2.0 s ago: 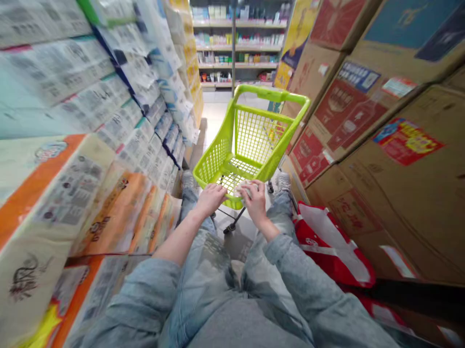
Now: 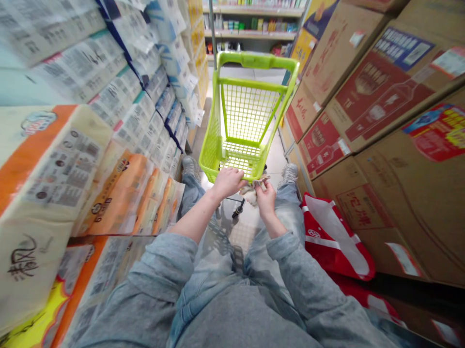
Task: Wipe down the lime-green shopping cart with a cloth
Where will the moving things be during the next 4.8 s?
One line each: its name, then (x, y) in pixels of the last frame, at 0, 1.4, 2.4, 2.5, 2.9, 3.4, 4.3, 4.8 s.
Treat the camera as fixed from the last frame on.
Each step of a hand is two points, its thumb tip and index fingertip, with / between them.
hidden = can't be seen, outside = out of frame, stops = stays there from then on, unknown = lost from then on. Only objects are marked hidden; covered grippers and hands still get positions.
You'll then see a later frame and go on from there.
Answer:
small grey-white cloth: (251, 188) (253, 191) (254, 197) (252, 196) (240, 207) (251, 183) (241, 184) (233, 187)
left hand: (247, 181)/(241, 179) (256, 176)/(246, 175) (249, 174)/(249, 174) (247, 174)/(248, 175) (251, 176)/(253, 177) (226, 163)/(225, 167) (224, 163)/(226, 166) (231, 168)/(233, 167)
right hand: (257, 184)/(258, 180) (257, 184)/(257, 183) (263, 189)/(263, 181) (262, 189)/(261, 181) (244, 197)/(240, 192) (260, 182)/(254, 174) (239, 181)/(243, 183) (228, 179)/(232, 180)

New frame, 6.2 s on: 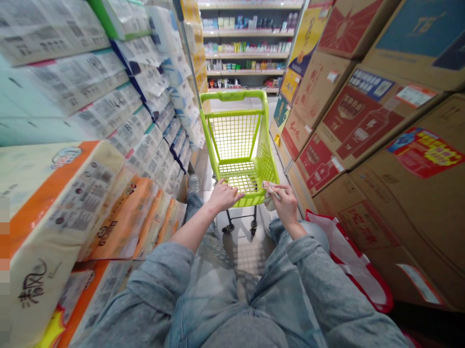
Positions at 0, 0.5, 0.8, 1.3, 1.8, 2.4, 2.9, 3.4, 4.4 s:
lime-green shopping cart: (238, 154) (235, 153) stops
small grey-white cloth: (269, 198) (262, 204) (234, 216) (256, 211) (260, 214) (263, 215) (261, 207) (262, 215) (258, 219)
left hand: (244, 194)/(234, 195) (249, 192)/(236, 199) (254, 192)/(238, 199) stops
right hand: (271, 192)/(270, 190) (273, 197)/(271, 193) (240, 208)/(236, 206) (265, 201)/(262, 197) (269, 204)/(266, 200) (270, 209)/(267, 207) (268, 201)/(266, 196) (267, 204)/(264, 204) (263, 211)/(259, 209)

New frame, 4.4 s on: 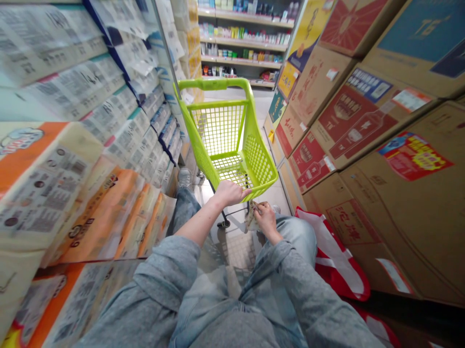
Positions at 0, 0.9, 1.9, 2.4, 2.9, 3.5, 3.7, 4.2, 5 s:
small grey-white cloth: (251, 216) (245, 209) (243, 215) (237, 214) (239, 216) (240, 214) (240, 212) (230, 210) (230, 212)
left hand: (251, 190)/(237, 195) (250, 188)/(238, 194) (248, 187)/(235, 193) (248, 189)/(241, 192) (247, 187)/(236, 193) (245, 188)/(236, 192) (240, 184)/(233, 190) stops
right hand: (256, 208)/(253, 206) (254, 199)/(250, 200) (249, 203)/(246, 202) (245, 201)/(241, 198) (245, 210)/(241, 203) (243, 203)/(239, 198) (243, 203)/(239, 197) (237, 200)/(235, 197) (236, 203)/(233, 199)

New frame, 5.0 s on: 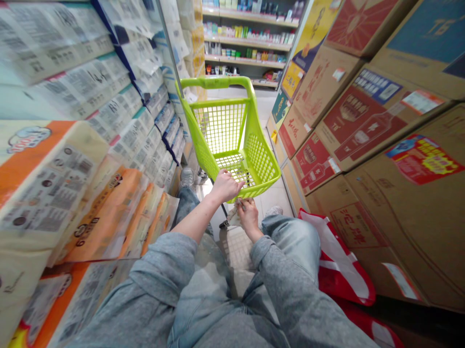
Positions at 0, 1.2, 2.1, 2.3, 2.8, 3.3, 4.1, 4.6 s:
small grey-white cloth: (234, 213) (259, 193) (247, 190) (248, 192) (251, 190) (250, 190) (224, 196) (230, 189)
left hand: (245, 183)/(234, 189) (241, 183)/(232, 190) (242, 179)/(240, 180) (243, 178)/(242, 172) (247, 193)/(246, 189) (252, 199)/(249, 183) (221, 196)/(229, 190) (231, 188)/(229, 190)
right hand: (240, 204)/(236, 201) (261, 185)/(257, 179) (253, 187)/(249, 180) (255, 189)/(258, 172) (264, 185)/(258, 174) (253, 180)/(253, 181) stops

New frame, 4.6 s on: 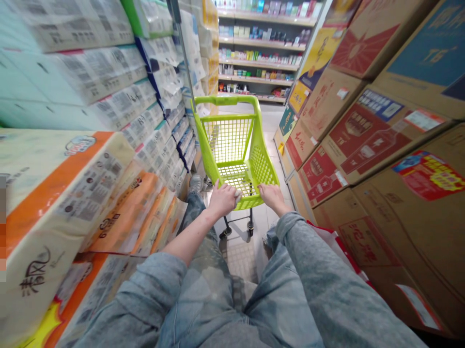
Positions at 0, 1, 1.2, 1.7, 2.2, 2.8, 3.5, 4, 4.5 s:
small grey-white cloth: (237, 195) (223, 206) (209, 204) (223, 210) (226, 212) (225, 195) (229, 193) (228, 196) (241, 203)
left hand: (238, 194)/(236, 196) (222, 205)/(226, 197) (203, 203)/(205, 199) (225, 210)/(224, 208) (224, 205)/(222, 207) (228, 194)/(225, 195) (229, 194)/(232, 192) (242, 210)/(246, 209) (241, 212)/(242, 206)
right hand: (260, 188)/(259, 190) (243, 191)/(247, 195) (245, 189)/(248, 195) (246, 189)/(250, 196) (248, 190)/(252, 197) stops

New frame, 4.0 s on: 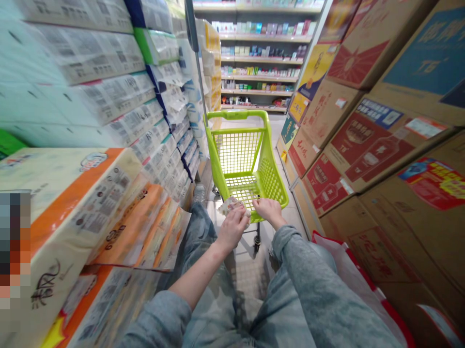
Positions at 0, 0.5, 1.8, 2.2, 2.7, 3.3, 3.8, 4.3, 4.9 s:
small grey-white cloth: (230, 206) (244, 213) (247, 209) (247, 210) (243, 210) hidden hidden hidden (249, 212)
left hand: (244, 221)/(248, 219) (244, 223)/(245, 217) (251, 209)/(245, 210) (247, 215)/(252, 209) (242, 214)/(246, 207) (247, 206)/(245, 209) (250, 207)/(246, 210) (252, 204)/(248, 210) (249, 214)/(250, 212)

